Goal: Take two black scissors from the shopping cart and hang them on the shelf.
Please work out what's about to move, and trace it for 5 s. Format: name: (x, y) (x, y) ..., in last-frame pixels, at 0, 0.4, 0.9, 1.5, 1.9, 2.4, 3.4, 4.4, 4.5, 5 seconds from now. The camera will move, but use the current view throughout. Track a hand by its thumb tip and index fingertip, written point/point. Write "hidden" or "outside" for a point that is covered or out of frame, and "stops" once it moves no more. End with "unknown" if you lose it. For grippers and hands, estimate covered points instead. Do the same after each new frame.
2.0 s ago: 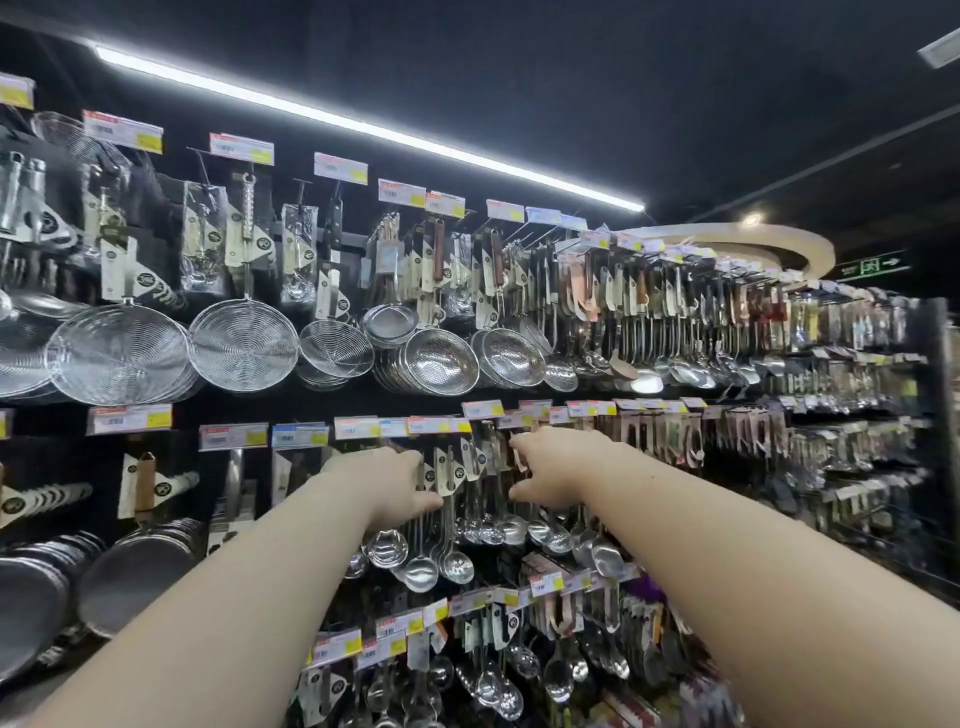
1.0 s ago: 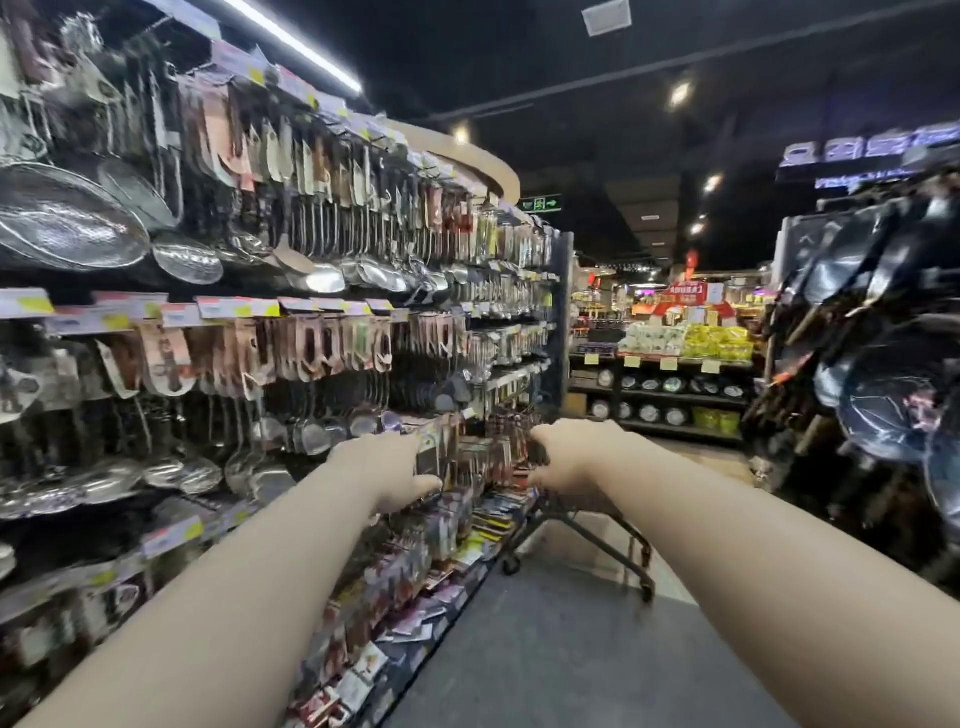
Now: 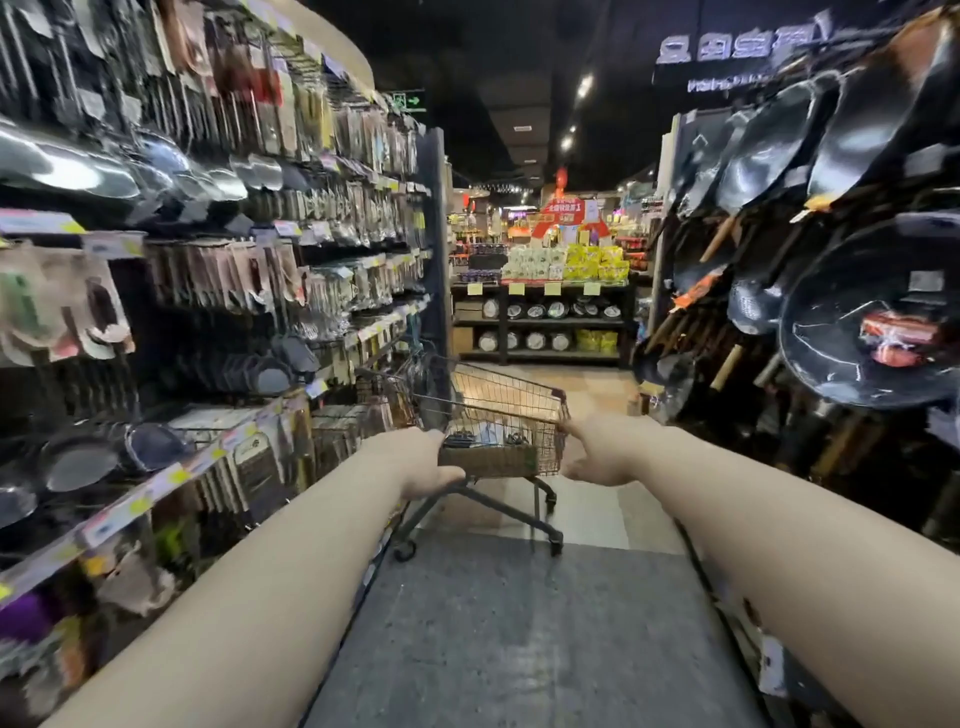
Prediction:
black scissors in cream card pack: hidden hidden hidden hidden hidden (463, 436) (463, 436) (467, 433) (468, 433) (463, 407)
black scissors in cream card pack: hidden hidden hidden (520, 434) (520, 434) (520, 434) (520, 434) (516, 435) (514, 433) (504, 398)
left hand: (465, 467)/(439, 430) (498, 417)/(479, 392) (510, 383)/(492, 369) (494, 358)/(484, 352) (491, 358)/(483, 354) (480, 375)/(470, 375) (466, 430)/(454, 430) (463, 429)/(460, 434) (461, 429)/(460, 433) (456, 404)/(455, 407)
right hand: (558, 465)/(560, 425) (561, 411)/(561, 387) (563, 376)/(562, 364) (529, 362)/(531, 355) (525, 357)/(526, 352) (517, 374)/(516, 374) (516, 422)/(524, 428) (511, 430)/(528, 435) (516, 429)/(521, 433) (509, 395)/(509, 395)

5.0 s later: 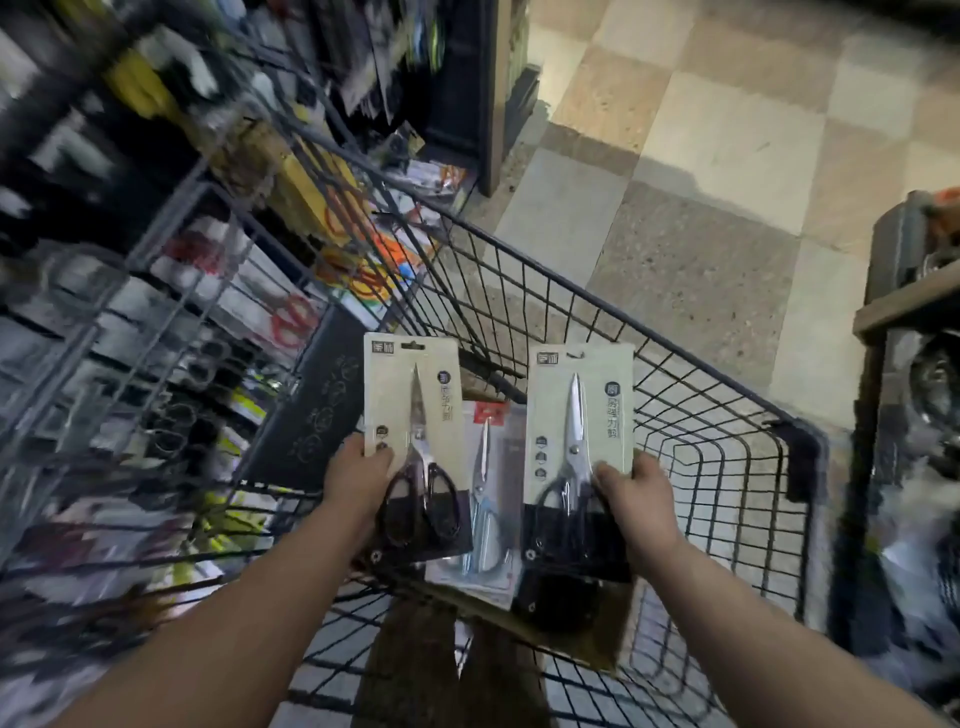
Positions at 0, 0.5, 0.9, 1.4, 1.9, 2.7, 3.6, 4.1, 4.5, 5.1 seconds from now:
black scissors in cream card pack: (417, 447) (294, 379) outside hidden hidden hidden hidden hidden hidden hidden
black scissors in cream card pack: (578, 458) (506, 328) (244, 304) hidden hidden hidden hidden hidden hidden hidden
left hand: (387, 450)/(389, 443) (241, 402)/(256, 385) outside unknown
right hand: (601, 467)/(599, 452) (547, 329)/(530, 306) (307, 276)/(285, 228) unknown

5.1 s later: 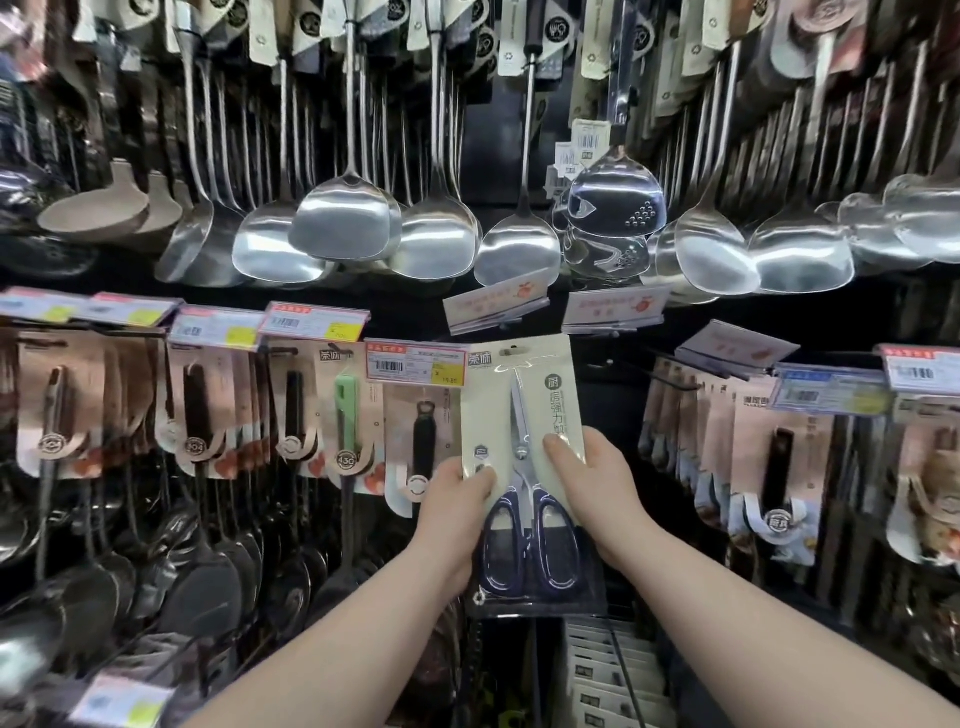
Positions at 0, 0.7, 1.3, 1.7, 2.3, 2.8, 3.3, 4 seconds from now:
black scissors in cream card pack: (525, 473) (502, 460) (503, 457) (503, 457) hidden hidden hidden hidden
left hand: (492, 475)/(500, 465) (467, 466)/(462, 456) (501, 495)/(477, 438) (596, 610)/(579, 519) outside unknown
right hand: (551, 432)/(545, 433) (526, 436)/(528, 443) (534, 484)/(553, 445) (630, 606)/(655, 546) outside unknown

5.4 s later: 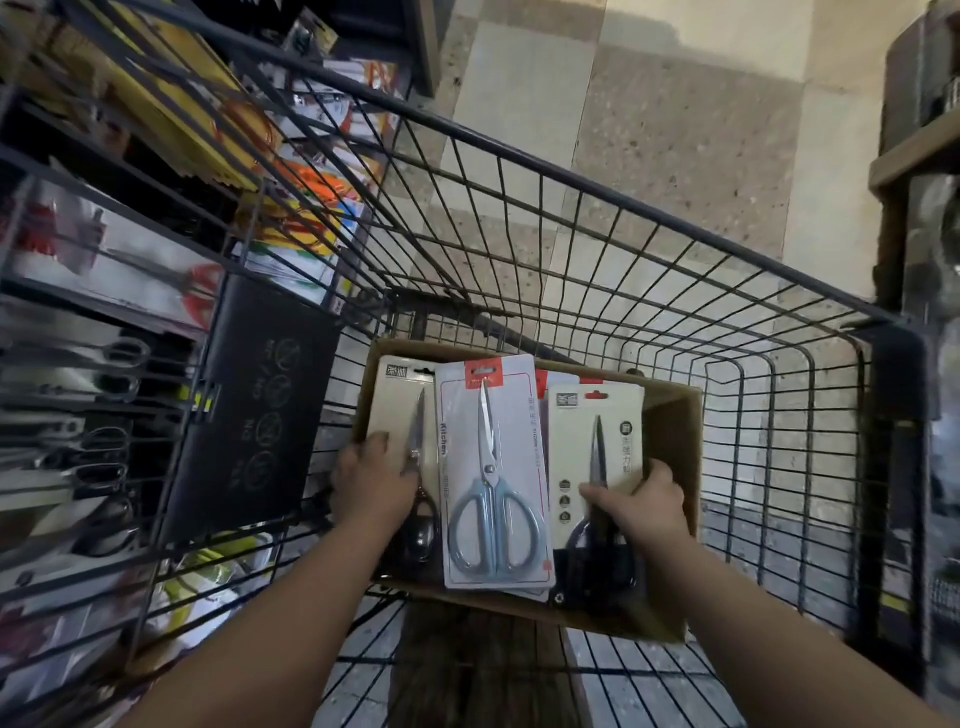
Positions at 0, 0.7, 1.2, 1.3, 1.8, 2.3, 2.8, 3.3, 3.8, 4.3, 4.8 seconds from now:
black scissors in cream card pack: (408, 462) (387, 451) (300, 387) (245, 376) hidden hidden hidden hidden hidden hidden hidden
black scissors in cream card pack: (595, 489) (626, 467) (589, 333) (552, 291) hidden hidden hidden hidden hidden hidden hidden
left hand: (413, 462)/(385, 435) (349, 440)/(345, 440) (213, 370)/(233, 353) (122, 356)/(153, 329) unknown
right hand: (582, 484)/(644, 466) (663, 446)/(657, 428) (648, 269)/(622, 234) (618, 203)/(589, 163) unknown

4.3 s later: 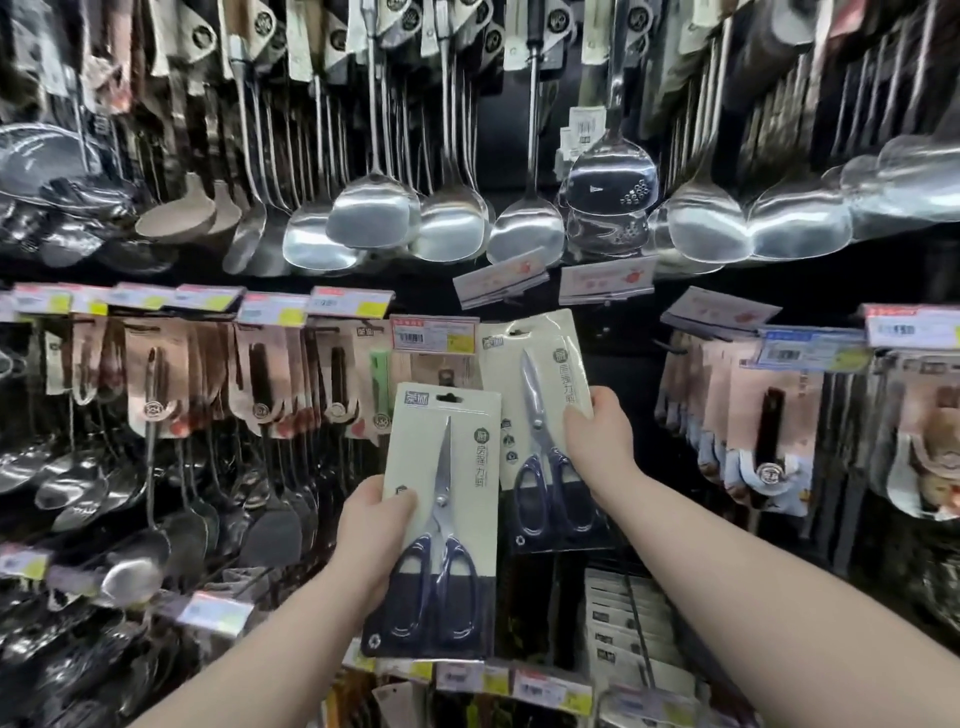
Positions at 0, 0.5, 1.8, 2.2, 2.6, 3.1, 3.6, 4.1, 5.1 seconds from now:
black scissors in cream card pack: (439, 519) (442, 507) (528, 441) (545, 442) (521, 424) (512, 419) (515, 415) (510, 415) hidden
black scissors in cream card pack: (542, 432) (531, 425) hidden (483, 377) hidden hidden hidden hidden hidden
left hand: (406, 497)/(414, 488) (413, 488)/(422, 478) (501, 432)/(505, 423) (515, 434)/(521, 426) (494, 416)/(499, 415) (485, 409)/(477, 402) (492, 410)/(469, 394) (518, 466)/(503, 407) outside
right hand: (578, 406)/(572, 394) (562, 404)/(557, 397) (559, 398)/(562, 399) (575, 398)/(576, 398) (550, 382)/(552, 384) (540, 392)/(549, 398) (542, 392)/(558, 391) (552, 467)/(572, 431) outside

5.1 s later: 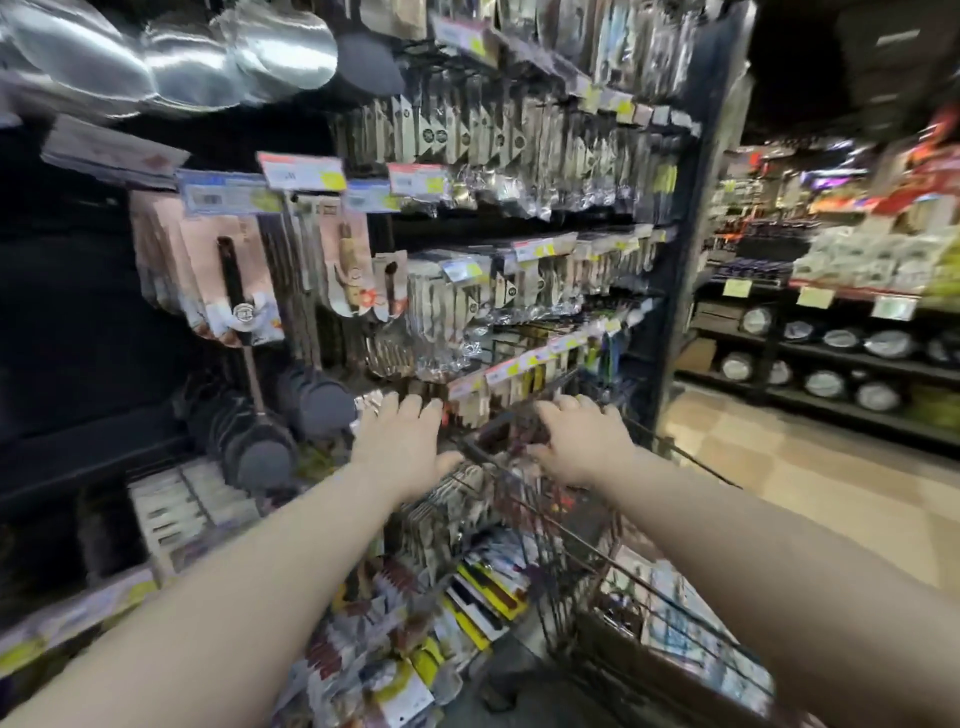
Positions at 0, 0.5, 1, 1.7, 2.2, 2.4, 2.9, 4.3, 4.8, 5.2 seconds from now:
black scissors in cream card pack: hidden (627, 593) (627, 593) (627, 593) (627, 593) (627, 593) (627, 593) (704, 617) (697, 609) (698, 567)
black scissors in cream card pack: hidden hidden hidden hidden hidden hidden hidden (628, 596) (629, 593) (625, 551)
left hand: (464, 446)/(435, 393) (666, 471)/(635, 427) (690, 479)/(674, 447) (649, 530)/(634, 517) (634, 583)/(617, 583) (634, 589)/(613, 586) (624, 583)/(608, 583) (632, 595)/(608, 589) (614, 585)/(615, 589) (611, 541)/(607, 547)
right hand: (526, 443)/(535, 403) (735, 470)/(739, 442) (753, 487)/(764, 466) (705, 544)/(712, 538) (677, 587)/(671, 574) (666, 588)/(661, 577) (668, 590)/(661, 581) (718, 602)/(719, 594) (713, 593)/(712, 587) (715, 554)/(712, 545)

